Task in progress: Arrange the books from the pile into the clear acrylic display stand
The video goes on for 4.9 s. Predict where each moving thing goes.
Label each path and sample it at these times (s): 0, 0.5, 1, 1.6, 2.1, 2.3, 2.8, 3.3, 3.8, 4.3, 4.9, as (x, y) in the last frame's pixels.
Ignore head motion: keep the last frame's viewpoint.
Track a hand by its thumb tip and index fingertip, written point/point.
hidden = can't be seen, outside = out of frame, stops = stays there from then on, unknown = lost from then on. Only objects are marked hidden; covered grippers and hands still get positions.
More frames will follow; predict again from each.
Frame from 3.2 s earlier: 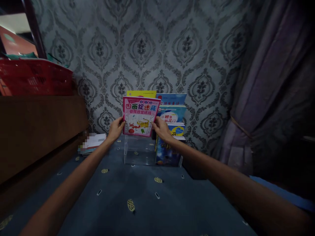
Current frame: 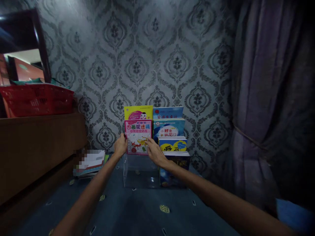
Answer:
thin white booklet: (93, 159) (93, 159) (93, 159) (93, 159) (91, 162) (92, 162) (100, 198) (138, 232) (140, 228) (140, 224) (138, 224)
left hand: (126, 139)/(125, 137) (125, 137)/(126, 138) (125, 140)/(126, 142) (101, 161)/(99, 160) (91, 172)/(93, 168) (90, 172)/(94, 171) (98, 220)/(104, 219) (147, 235)/(153, 235) (128, 210)/(132, 200) (137, 216)/(140, 207) (126, 215)/(128, 206)
right hand: (148, 147)/(142, 142) (150, 149)/(145, 143) (150, 153)/(144, 147) (150, 190)/(142, 183) (151, 208)/(145, 205) (152, 208)/(146, 207) (152, 209)/(146, 208) (153, 206)/(147, 204) outside (144, 221)/(138, 206) (149, 222)/(150, 203)

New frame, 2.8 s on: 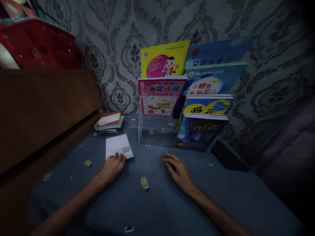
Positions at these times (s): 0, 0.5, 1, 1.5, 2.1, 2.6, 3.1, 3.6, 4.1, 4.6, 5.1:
thin white booklet: (119, 148) (153, 177) (155, 173) (155, 170) (153, 170) (159, 171) (166, 172) (162, 173) (156, 173) (158, 176) (159, 174)
left hand: (119, 162)/(124, 162) (161, 179)/(166, 179) (143, 159)/(147, 153) (152, 165)/(155, 159) (142, 162)/(144, 157) (145, 159)/(149, 154) (176, 180)/(185, 177) (159, 176)/(165, 172) (131, 186)/(138, 182) (156, 194)/(162, 190) (150, 189)/(163, 184)
right hand: (167, 163)/(160, 161) (169, 161)/(162, 158) (155, 196)/(145, 184) (158, 169)/(153, 158) (163, 170)/(165, 157) (172, 161)/(166, 153) (175, 156)/(170, 148) (170, 166)/(166, 154) (166, 168)/(165, 159) (157, 173)/(150, 162) (178, 180)/(171, 168)

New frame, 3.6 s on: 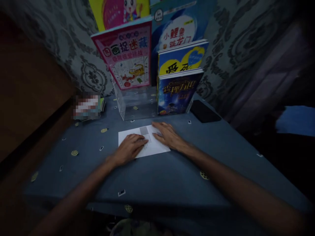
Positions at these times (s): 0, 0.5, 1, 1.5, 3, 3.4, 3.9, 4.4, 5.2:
thin white booklet: (143, 141) (140, 142) (140, 142) (141, 141) (134, 120) (132, 119) (129, 88) (120, 46) (128, 64)
left hand: (143, 145)/(149, 140) (118, 161)/(125, 155) (142, 160)/(147, 155) (137, 157)/(149, 150) (123, 120)/(125, 115) (120, 122)/(124, 115) (115, 94)/(118, 90) (104, 56)/(106, 48) (113, 70)/(115, 67)
right hand: (154, 133)/(150, 124) (150, 136)/(149, 128) (142, 143)/(135, 135) (161, 143)/(155, 135) (143, 118)/(142, 119) (141, 122)/(141, 123) (146, 92)/(147, 99) (144, 41)/(143, 47) (143, 53)/(140, 52)

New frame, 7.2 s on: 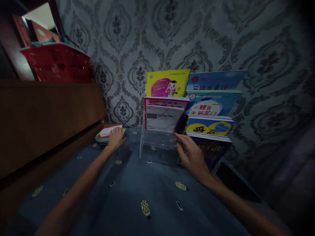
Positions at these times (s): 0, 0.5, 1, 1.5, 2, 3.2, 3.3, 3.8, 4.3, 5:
orange-brown picture puzzle book: (110, 131) (111, 132) (112, 135) (111, 141) (108, 170) (143, 195) (144, 194) (145, 194) (145, 196) (150, 200)
left hand: (126, 137)/(123, 130) (111, 143)/(112, 136) (109, 147)/(113, 145) (104, 153)/(111, 145) (92, 184)/(106, 174) (120, 183)/(134, 178) (122, 183)/(134, 178) (125, 175)/(132, 168) (110, 213)/(122, 201) (148, 231)/(151, 213)
right hand: (178, 143)/(171, 133) (165, 180)/(157, 174) (166, 181)/(159, 177) (165, 182)/(159, 179) (165, 183)/(158, 182) (144, 195)/(143, 176) (150, 190)/(150, 173) (160, 188)/(159, 174) (160, 189)/(158, 174) (178, 201)/(169, 199)

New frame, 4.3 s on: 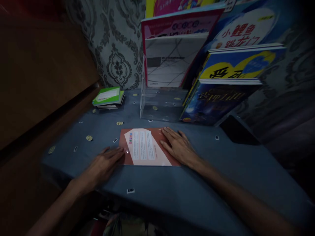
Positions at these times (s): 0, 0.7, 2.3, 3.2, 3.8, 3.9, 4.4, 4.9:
orange-brown picture puzzle book: (146, 147) (148, 149) (152, 150) (141, 160) (163, 132) (159, 138) (144, 152) (145, 149)
left hand: (116, 160)/(125, 152) (149, 169)/(152, 158) (157, 165)/(158, 160) (129, 141)/(132, 140) (141, 115)/(144, 107) (145, 113)/(146, 106) (148, 132)/(151, 130) (162, 167)/(163, 156)
right hand: (161, 141)/(160, 130) (178, 149)/(169, 147) unknown

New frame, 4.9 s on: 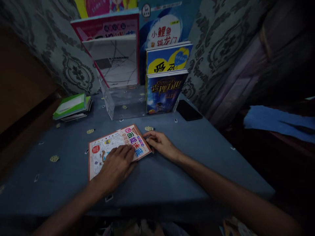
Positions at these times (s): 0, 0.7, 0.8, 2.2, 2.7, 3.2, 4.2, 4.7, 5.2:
left hand: (135, 162)/(136, 151) (133, 156)/(135, 154) (133, 156)/(135, 154) (110, 129)/(110, 137) unknown
right hand: (145, 140)/(142, 138) (145, 139)/(142, 139) (145, 139)/(142, 139) (144, 131)/(145, 127) (135, 133)/(135, 135) (133, 137)/(133, 136) (132, 140)/(130, 138) stops

